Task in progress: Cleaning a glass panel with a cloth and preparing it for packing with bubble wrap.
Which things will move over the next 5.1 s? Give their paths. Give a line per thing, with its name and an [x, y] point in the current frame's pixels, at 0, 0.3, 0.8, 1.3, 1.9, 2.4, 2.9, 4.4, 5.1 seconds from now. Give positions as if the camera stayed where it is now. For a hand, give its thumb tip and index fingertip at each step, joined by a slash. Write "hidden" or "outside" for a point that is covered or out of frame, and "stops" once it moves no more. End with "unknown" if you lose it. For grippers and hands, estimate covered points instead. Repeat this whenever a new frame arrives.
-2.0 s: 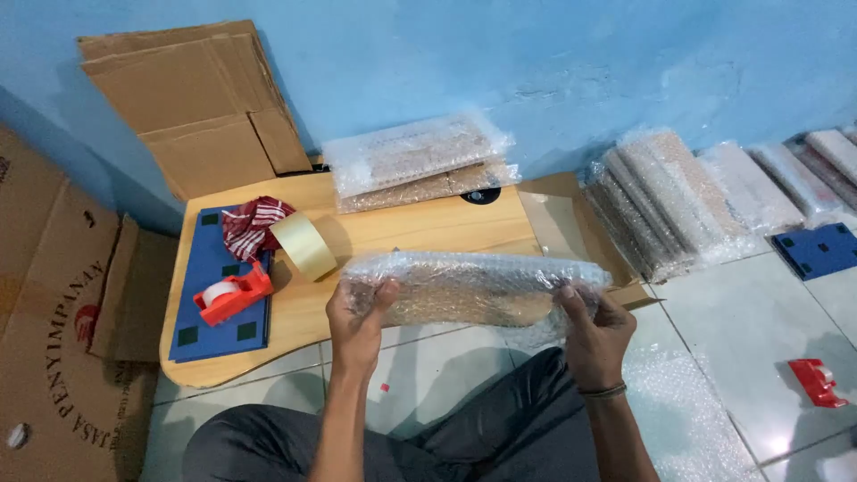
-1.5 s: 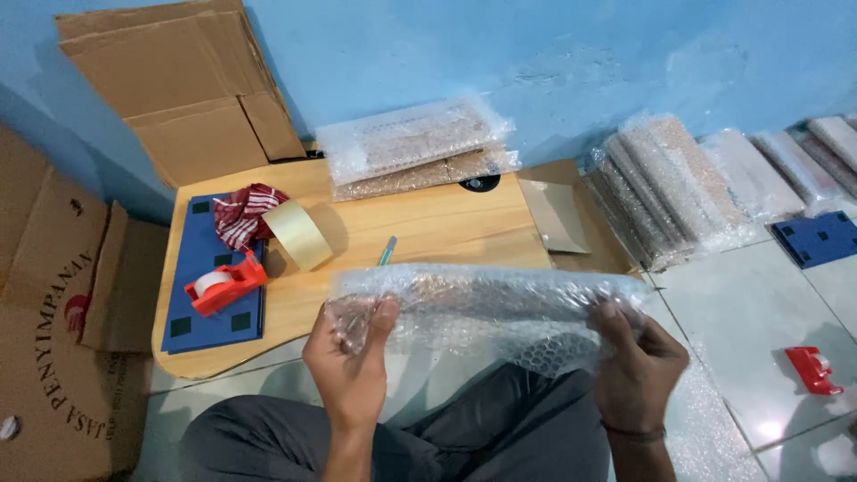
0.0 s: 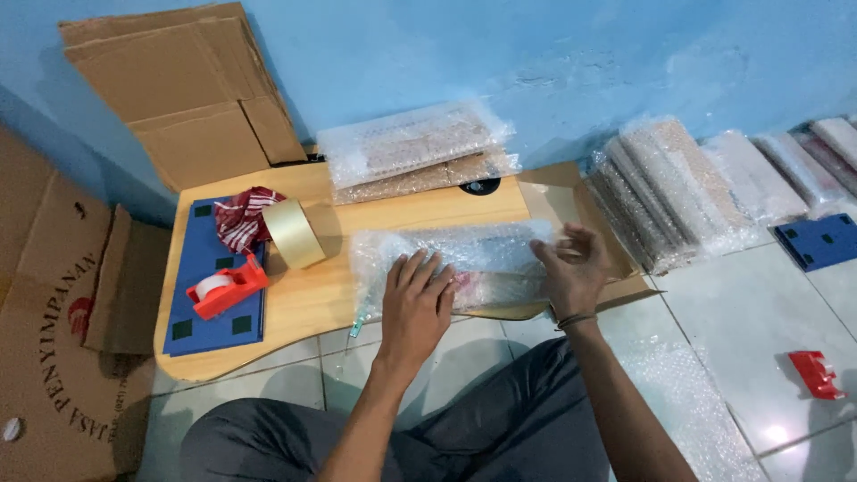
red tape dispenser: [228, 287] [228, 287] [228, 287] [228, 287] [227, 290] [415, 271] [444, 250] stops
left hand: [458, 283]/[455, 267] [459, 281]/[455, 266] [461, 285]/[436, 268] [446, 301]/[426, 275] [238, 305]/[204, 279] [429, 291]/[399, 258] [457, 269]/[443, 235] [455, 278]/[441, 243] [450, 276]/[436, 243]
right hand: [532, 243]/[568, 226] [468, 293]/[469, 261] [466, 296]/[470, 266] [468, 296]/[469, 269] [462, 298]/[465, 271] [463, 300]/[469, 270] [491, 282]/[489, 264] [496, 254]/[494, 270] [491, 254]/[495, 267]

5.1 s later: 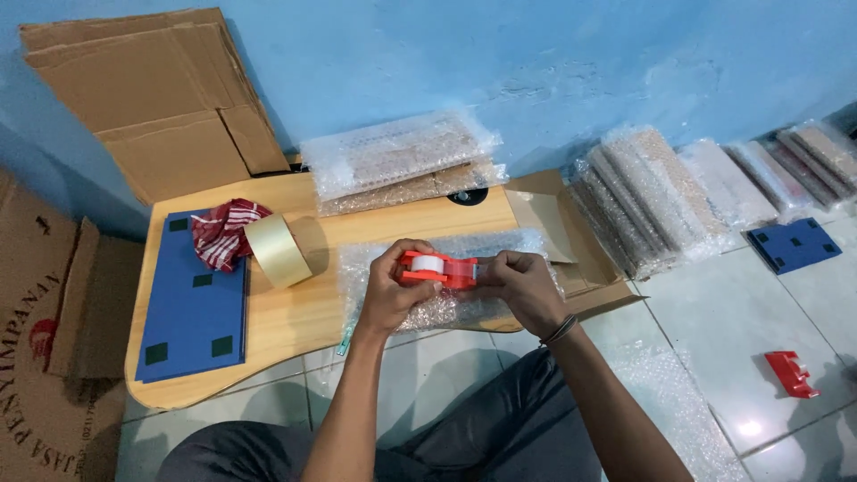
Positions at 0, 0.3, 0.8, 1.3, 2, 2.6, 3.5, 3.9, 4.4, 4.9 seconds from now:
red tape dispenser: [438, 270] [439, 271] [419, 262] [419, 250] [173, 323] stops
strip of clear tape: [478, 272] [480, 272] [484, 274] [489, 272] [485, 272] [464, 273] [453, 274] [462, 276] hidden hidden
left hand: [445, 291]/[429, 258] [444, 291]/[429, 258] [425, 279]/[406, 249] [427, 266]/[402, 233] [183, 344]/[113, 340] [472, 265]/[469, 268] [446, 271]/[446, 276] [459, 281]/[451, 283] [459, 284]/[451, 284] [452, 287]/[441, 278]
right hand: [485, 268]/[489, 281] [482, 269]/[487, 281] [490, 267]/[499, 275] [503, 266]/[498, 277] [509, 270]/[499, 276] [496, 273]/[479, 275] [470, 308]/[475, 281] [466, 307]/[470, 282] [465, 298]/[471, 282] [459, 299]/[469, 280]

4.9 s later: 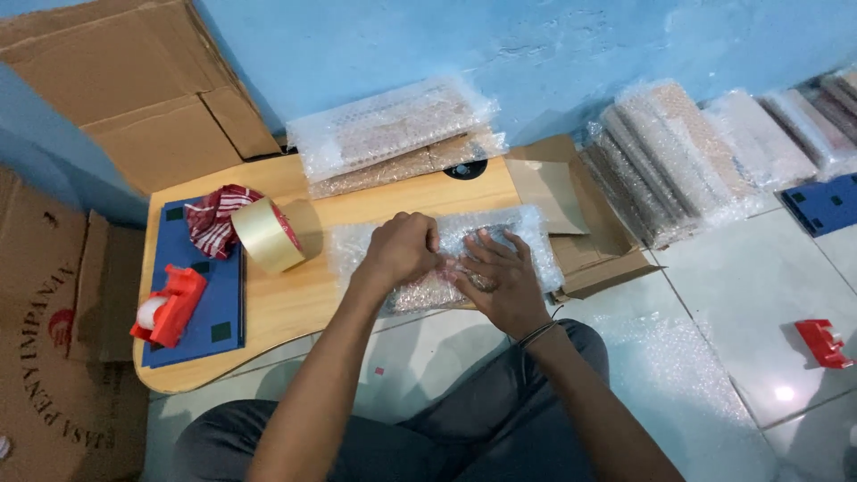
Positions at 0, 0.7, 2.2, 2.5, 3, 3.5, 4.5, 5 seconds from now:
bubble-wrapped glass panel with red print: [446, 260] [444, 264] [440, 265] [434, 264] [432, 267] [416, 267] [460, 359] [443, 394]
left hand: [442, 265]/[431, 257] [439, 275]/[432, 246] [385, 324]/[355, 293] [393, 364]/[375, 345] [399, 332]/[373, 321] [393, 309]/[347, 284] [409, 393]/[364, 346] [410, 426]/[399, 393]
right hand: [449, 277]/[458, 257] [448, 278]/[458, 253] [467, 280]/[468, 252] [494, 271]/[491, 256] [427, 232]/[433, 203] [444, 253]/[436, 197] [505, 389]/[531, 324] [475, 427]/[485, 379]

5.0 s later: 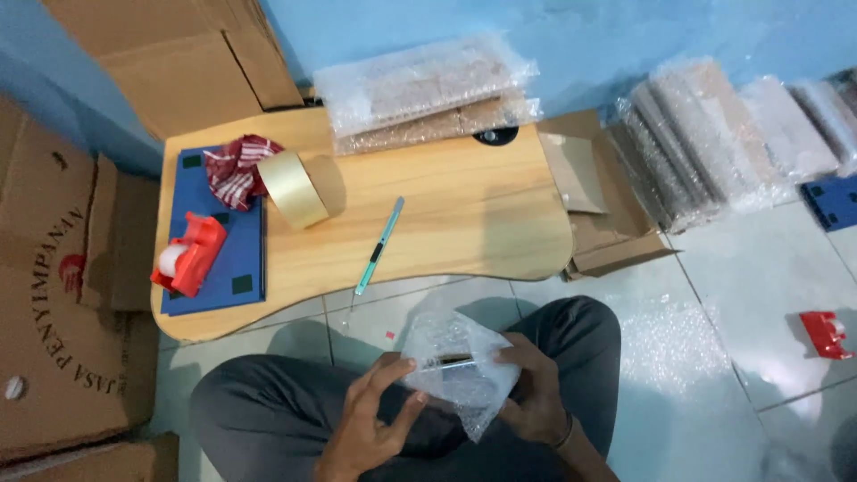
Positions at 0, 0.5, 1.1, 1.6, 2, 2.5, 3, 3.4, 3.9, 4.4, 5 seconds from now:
bubble-wrapped glass panel with red print: [458, 368] [451, 376] [459, 367] [462, 356] [455, 356] [459, 332] [447, 231] [435, 246] [440, 238] stops
left hand: [423, 398]/[414, 365] [432, 398]/[421, 381] [441, 378]/[418, 334] [438, 350]/[445, 336] [443, 367]/[451, 345] [439, 319]/[419, 316] [326, 245]/[316, 257] [377, 274]/[357, 269] [441, 270]/[434, 224] [446, 266]/[417, 242] [443, 269]/[418, 244]
right hand: [490, 402]/[501, 356] [474, 394]/[483, 377] [480, 368]/[490, 299] [482, 342]/[467, 325] [469, 350]/[472, 325] [490, 369]/[493, 311] [555, 276]/[585, 243] [514, 246]/[526, 230] [521, 234]/[528, 224] [521, 233]/[530, 227] [531, 239]/[534, 225]

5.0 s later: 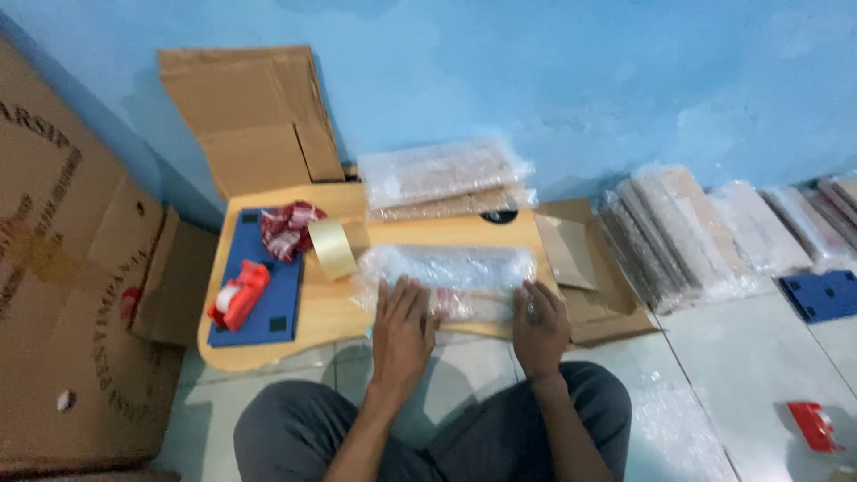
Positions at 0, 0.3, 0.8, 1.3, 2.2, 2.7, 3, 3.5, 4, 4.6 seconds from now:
bubble-wrapped glass panel with red print: [449, 284] [449, 289] [444, 287] [440, 296] [450, 236] [436, 173] [431, 174] [434, 174] [434, 157] [434, 157]
left hand: [447, 311]/[428, 289] [446, 326]/[433, 291] [421, 327]/[426, 298] [388, 319]/[360, 289] [402, 262]/[378, 245] [397, 177]/[373, 171] [403, 188]/[363, 165] [431, 224]/[417, 195] [448, 325]/[437, 296] [525, 365]/[525, 341]
right hand: [521, 292]/[524, 281] [508, 320]/[532, 294] [486, 338]/[495, 307] [515, 316]/[541, 291] [535, 241]/[548, 228] [485, 170]/[506, 139] [484, 183]/[501, 150] [455, 219]/[461, 187] [491, 322]/[504, 299] [624, 438]/[639, 433]

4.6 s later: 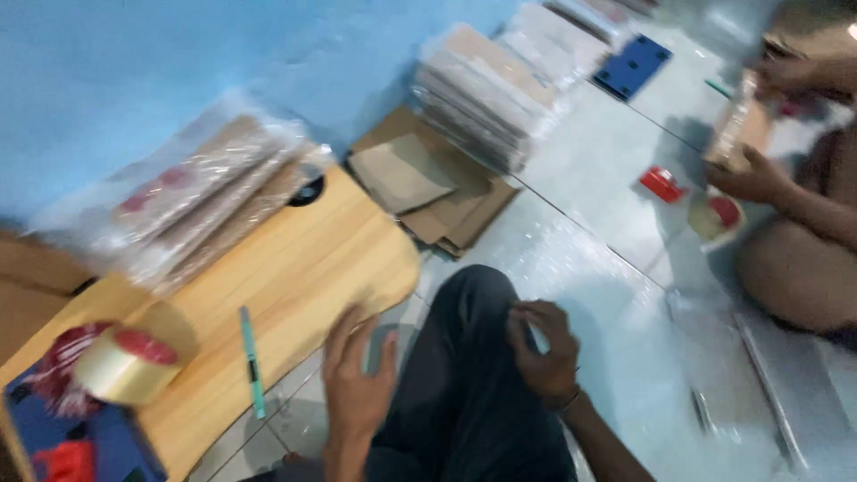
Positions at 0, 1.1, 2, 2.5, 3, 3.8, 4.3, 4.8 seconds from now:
bubble wrap sheet: [589, 315] [578, 295] [630, 305] [620, 280] [453, 325] [288, 468] [308, 417] [263, 283]
left hand: [392, 340]/[376, 319] [573, 335]/[544, 310] [527, 254]/[549, 259] [453, 299]/[518, 280] [336, 428]/[333, 370] [317, 467]/outside [177, 477]/[115, 398] [115, 217]/[47, 163]
right hand: [510, 322]/[516, 313] [617, 344]/[612, 338] [669, 325]/[680, 330] [746, 310]/[731, 283] [643, 304]/[597, 287] [392, 320]/[379, 338] [448, 282]/[440, 283] [398, 332]/[397, 321]

